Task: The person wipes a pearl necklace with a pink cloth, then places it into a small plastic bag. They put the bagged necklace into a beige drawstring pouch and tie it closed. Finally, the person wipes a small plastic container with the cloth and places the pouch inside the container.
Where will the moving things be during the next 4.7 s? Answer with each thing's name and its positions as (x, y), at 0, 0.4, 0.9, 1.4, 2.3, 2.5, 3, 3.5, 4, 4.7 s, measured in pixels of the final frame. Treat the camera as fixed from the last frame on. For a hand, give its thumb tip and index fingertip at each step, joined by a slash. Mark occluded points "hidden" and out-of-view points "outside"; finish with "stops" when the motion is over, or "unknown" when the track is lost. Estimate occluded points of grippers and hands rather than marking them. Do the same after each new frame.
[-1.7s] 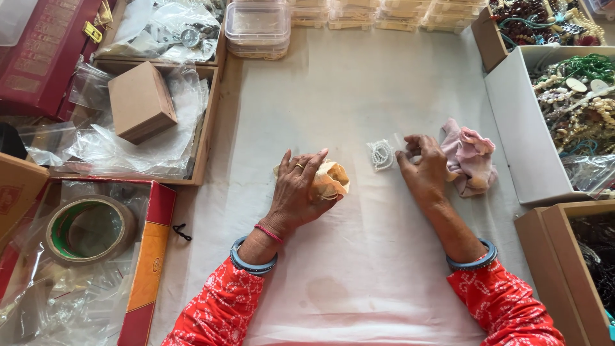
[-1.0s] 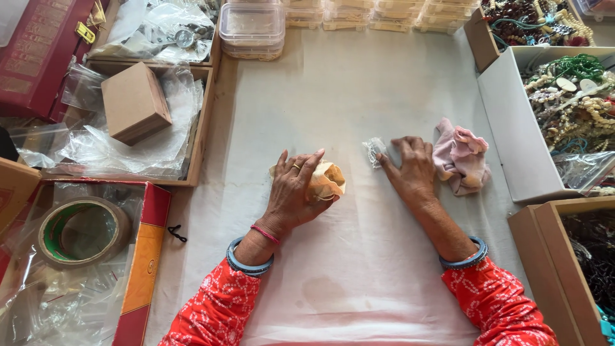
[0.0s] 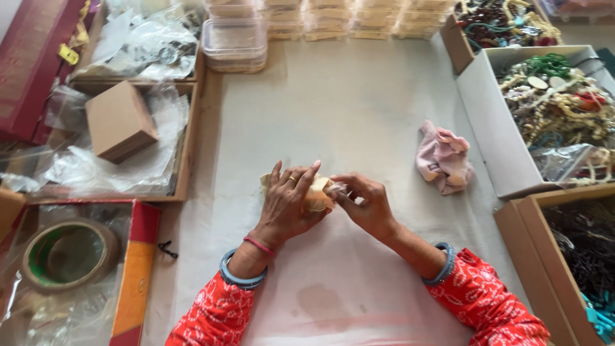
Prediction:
beige drawstring pouch: (312, 194) (307, 187) (288, 185) (285, 191) (326, 188) (331, 184) (318, 187) (320, 195) (314, 187) (315, 185)
left hand: (330, 210)/(316, 161) (331, 202)/(307, 176) (318, 190)/(311, 195) (326, 193)/(319, 196) (325, 197)/(324, 189) (297, 175)/(290, 155) (294, 172)/(298, 158) (307, 186)/(311, 176) (303, 179)/(303, 168) (322, 156)/(316, 144)
right hand: (332, 192)/(331, 180) (326, 194)/(330, 181) (323, 199)/(327, 195) (330, 196)/(329, 187) (335, 189)/(340, 185) (345, 183)/(359, 186) (335, 192)/(335, 174) (331, 200)/(336, 181) (341, 178)/(339, 175) (334, 190)/(344, 184)

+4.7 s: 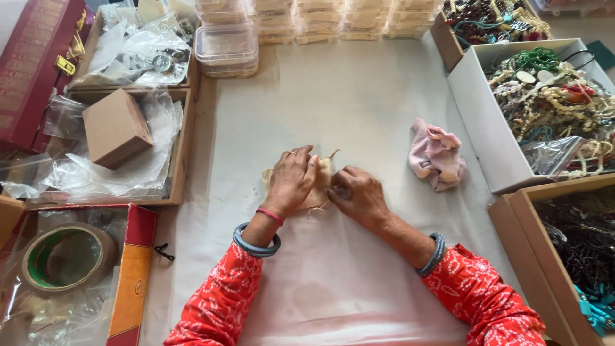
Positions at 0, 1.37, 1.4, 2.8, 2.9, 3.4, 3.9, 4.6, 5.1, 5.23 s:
beige drawstring pouch: (309, 186) (311, 181) (312, 180) (325, 182) (322, 187) (338, 169) (338, 170) (321, 172) stops
left hand: (315, 158)/(310, 146) (299, 142)/(301, 133) (299, 142)/(300, 133) (319, 151)/(324, 139) (313, 146)/(318, 134) (327, 164)/(318, 143) (338, 188)/(332, 156) (345, 282)/(346, 274) outside outside
right hand: (328, 190)/(338, 184) (337, 174)/(340, 165) (338, 174)/(341, 166) (324, 192)/(331, 169) (330, 186)/(332, 177) (362, 154)/(373, 127) (351, 169)/(346, 154) (342, 174)/(345, 158) stops

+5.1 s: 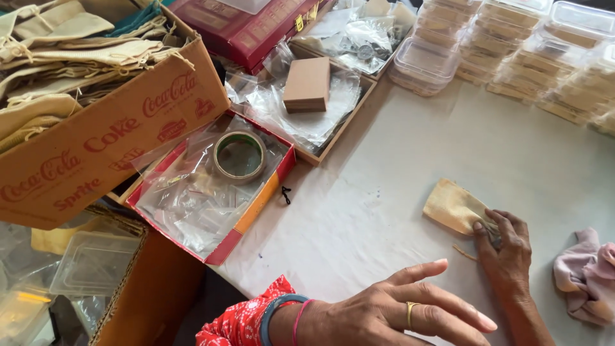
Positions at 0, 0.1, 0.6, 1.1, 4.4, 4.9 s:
left hand: outside outside (128, 240)/(135, 244) (64, 284)/(57, 271) outside outside

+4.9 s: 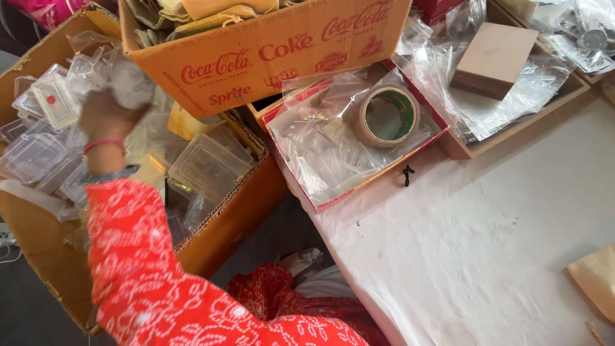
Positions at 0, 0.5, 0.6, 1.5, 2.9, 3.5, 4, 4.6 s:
pink cloth: outside outside outside outside outside outside (604, 298) outside
small clear hinged plastic container: (130, 85) (346, 192) (439, 226) outside outside outside outside outside
left hand: (153, 107)/(114, 98) (280, 195)/(320, 183) (372, 202)/(401, 205) outside outside outside outside outside

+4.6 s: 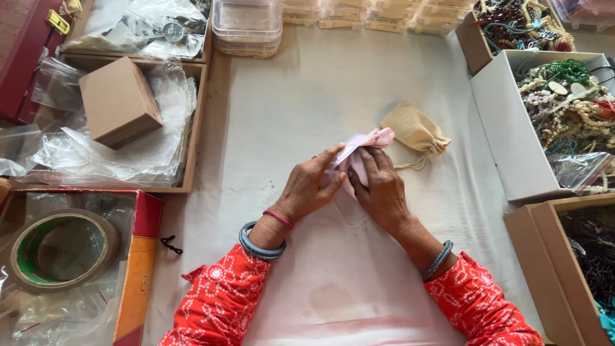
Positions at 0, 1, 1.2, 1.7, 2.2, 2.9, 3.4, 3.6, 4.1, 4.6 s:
pink cloth: (361, 156) (355, 157) (358, 153) (374, 149) (379, 160) (359, 163) (360, 166) (345, 192) (384, 165) (352, 180)
small clear hinged plastic container: (346, 179) (349, 185) (349, 181) (351, 176) (352, 181) (358, 156) (366, 160) (363, 164) (344, 156) (351, 156)
left hand: (343, 175)/(342, 142) (336, 175)/(340, 154) (332, 174)/(338, 157) (344, 167)/(334, 150) (336, 164)/(345, 160) (344, 171)/(350, 137) (345, 165)/(353, 134) (341, 161)/(343, 133) (307, 140)/(310, 121) (340, 159)/(334, 131)
right hand: (351, 173)/(361, 145) (358, 179)/(358, 160) (364, 166)/(364, 153) (377, 155)/(375, 131) (378, 164)/(383, 152) (351, 179)/(354, 152) (352, 182)/(356, 154) (341, 198)/(338, 177) (395, 169)/(389, 153) (350, 191)/(342, 177)

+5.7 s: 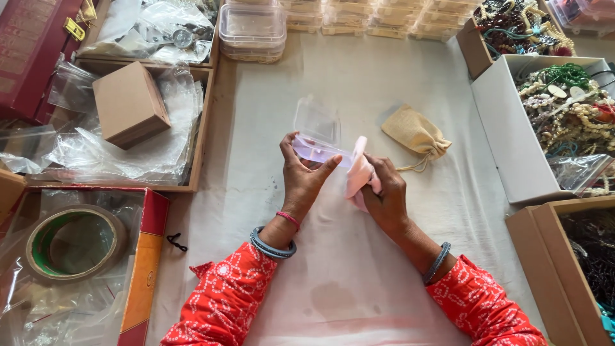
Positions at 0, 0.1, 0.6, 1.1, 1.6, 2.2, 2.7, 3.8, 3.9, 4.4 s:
pink cloth: (360, 176) (355, 173) (356, 165) (352, 167) (353, 180) (368, 157) (363, 160) (355, 180) (380, 170) (393, 169)
small clear hinged plastic container: (319, 136) (322, 134) (340, 137) (353, 135) (351, 138) (358, 144) (361, 146) (371, 154) (367, 156) (350, 135)
left hand: (338, 158)/(299, 131) (344, 160)/(300, 121) (333, 170)/(331, 158) (316, 147)/(345, 145) (337, 165)/(336, 164) (353, 188)/(339, 134) (349, 186)/(350, 136) (356, 190)/(348, 138) (352, 189)/(342, 133) (343, 174)/(316, 119)
right hand: (367, 181)/(365, 154) (363, 183)/(359, 155) (364, 183)/(353, 158) (363, 187)/(345, 170) (357, 185)/(354, 173) (371, 166)/(373, 145) (364, 170)/(357, 150) (362, 183)/(354, 174) (378, 168)/(387, 162) (396, 159)/(386, 145)

